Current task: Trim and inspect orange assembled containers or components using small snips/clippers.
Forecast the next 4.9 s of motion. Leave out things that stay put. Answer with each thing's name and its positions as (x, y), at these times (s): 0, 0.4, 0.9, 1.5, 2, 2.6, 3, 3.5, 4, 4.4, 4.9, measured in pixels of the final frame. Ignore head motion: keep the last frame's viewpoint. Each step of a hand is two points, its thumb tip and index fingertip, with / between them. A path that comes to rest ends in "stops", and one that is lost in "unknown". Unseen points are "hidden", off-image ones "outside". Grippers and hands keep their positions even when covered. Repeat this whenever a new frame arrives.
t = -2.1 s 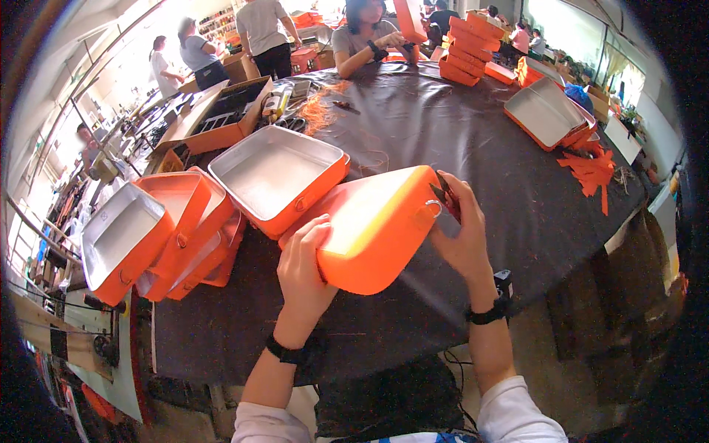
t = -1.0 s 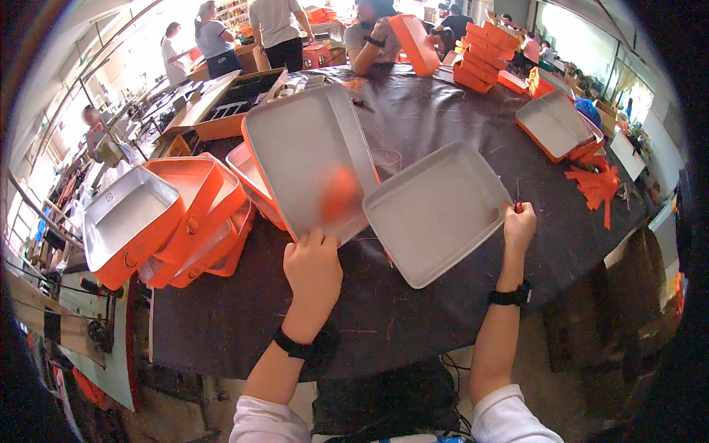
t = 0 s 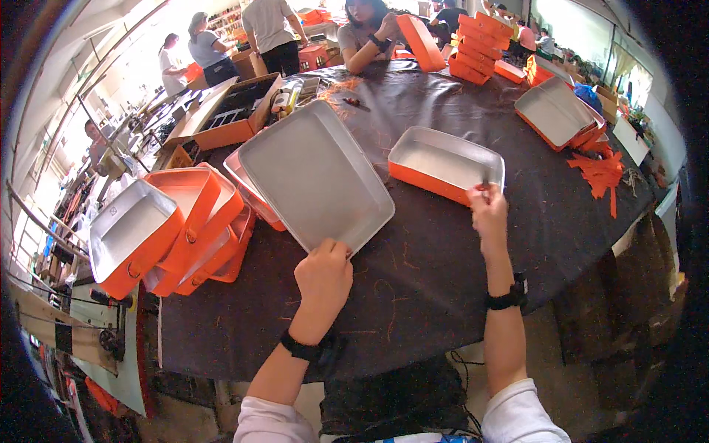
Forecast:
orange case half with silver lining and D-rings: (316, 179) (325, 187) (332, 214) (335, 310) (336, 312) (335, 308) (325, 316) (324, 314) (326, 315) (330, 313) (332, 312)
small red-handled thread snips: (485, 187) (402, 229) (434, 189) (412, 224) (398, 238) (403, 239) (391, 240) stops
left hand: (345, 261)/(345, 254) (363, 267)/(358, 256) (293, 232)/(268, 204) (305, 253)/(330, 247) (309, 247)/(332, 245) (312, 239)/(340, 232) (303, 246)/(328, 235) stops
right hand: (469, 188)/(475, 187) (388, 232)/(406, 216) (428, 196)/(439, 188) (414, 232)/(417, 216) (410, 242)/(412, 238) (411, 242)/(405, 229) (401, 247)/(393, 233) stops

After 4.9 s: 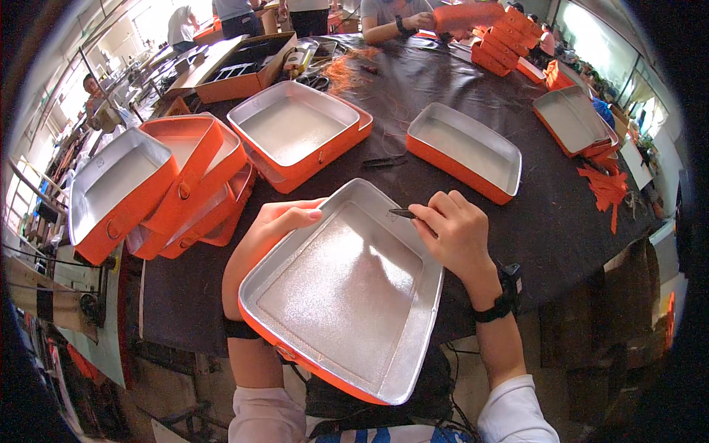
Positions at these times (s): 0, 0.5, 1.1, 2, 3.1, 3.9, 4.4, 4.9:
orange case half with silver lining and D-rings: (342, 290) (343, 291) (390, 220) (399, 206) (292, 146) (314, 146) (315, 146) (300, 141)
small red-handled thread snips: (409, 214) (412, 214) (514, 163) (498, 183) (393, 235) (385, 238) (387, 239) (395, 231)
left hand: (318, 210)/(341, 205) (318, 211)/(340, 205) (339, 220)/(319, 176) (350, 218)/(310, 184) (270, 215)/(230, 195) (291, 224)/(215, 204) (292, 223)/(218, 200) (282, 225)/(218, 204)
right hand: (417, 222)/(416, 212) (419, 221)/(417, 207) (505, 169)/(512, 162) (491, 171)/(491, 168) (392, 246)/(399, 227) (388, 245)/(395, 235) (387, 244)/(395, 235) (392, 237)/(400, 225)

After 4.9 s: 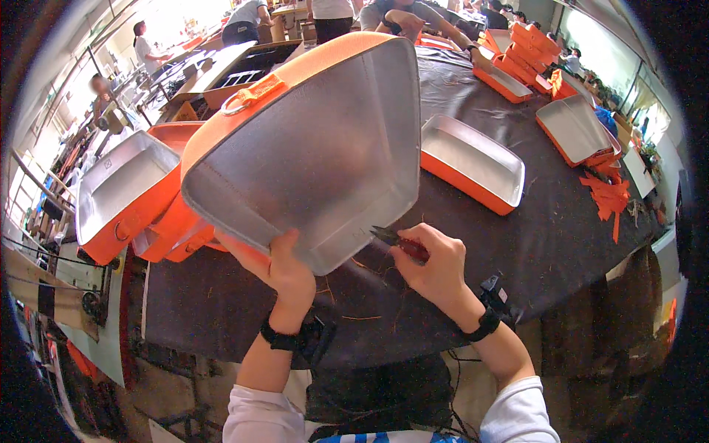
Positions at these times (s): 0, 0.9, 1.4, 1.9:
orange case half with silver lining and D-rings: (308, 151) (332, 177) (352, 191) (361, 192)
small red-handled thread snips: (399, 241) (491, 192) (475, 201) (483, 181)
left hand: (289, 232)/(226, 209) (285, 223)/(283, 201) (299, 216)/(316, 194) (305, 212)/(315, 196)
right hand: (396, 247)/(404, 235) (478, 201)/(488, 190) (462, 206)/(478, 189) (487, 187)/(466, 183)

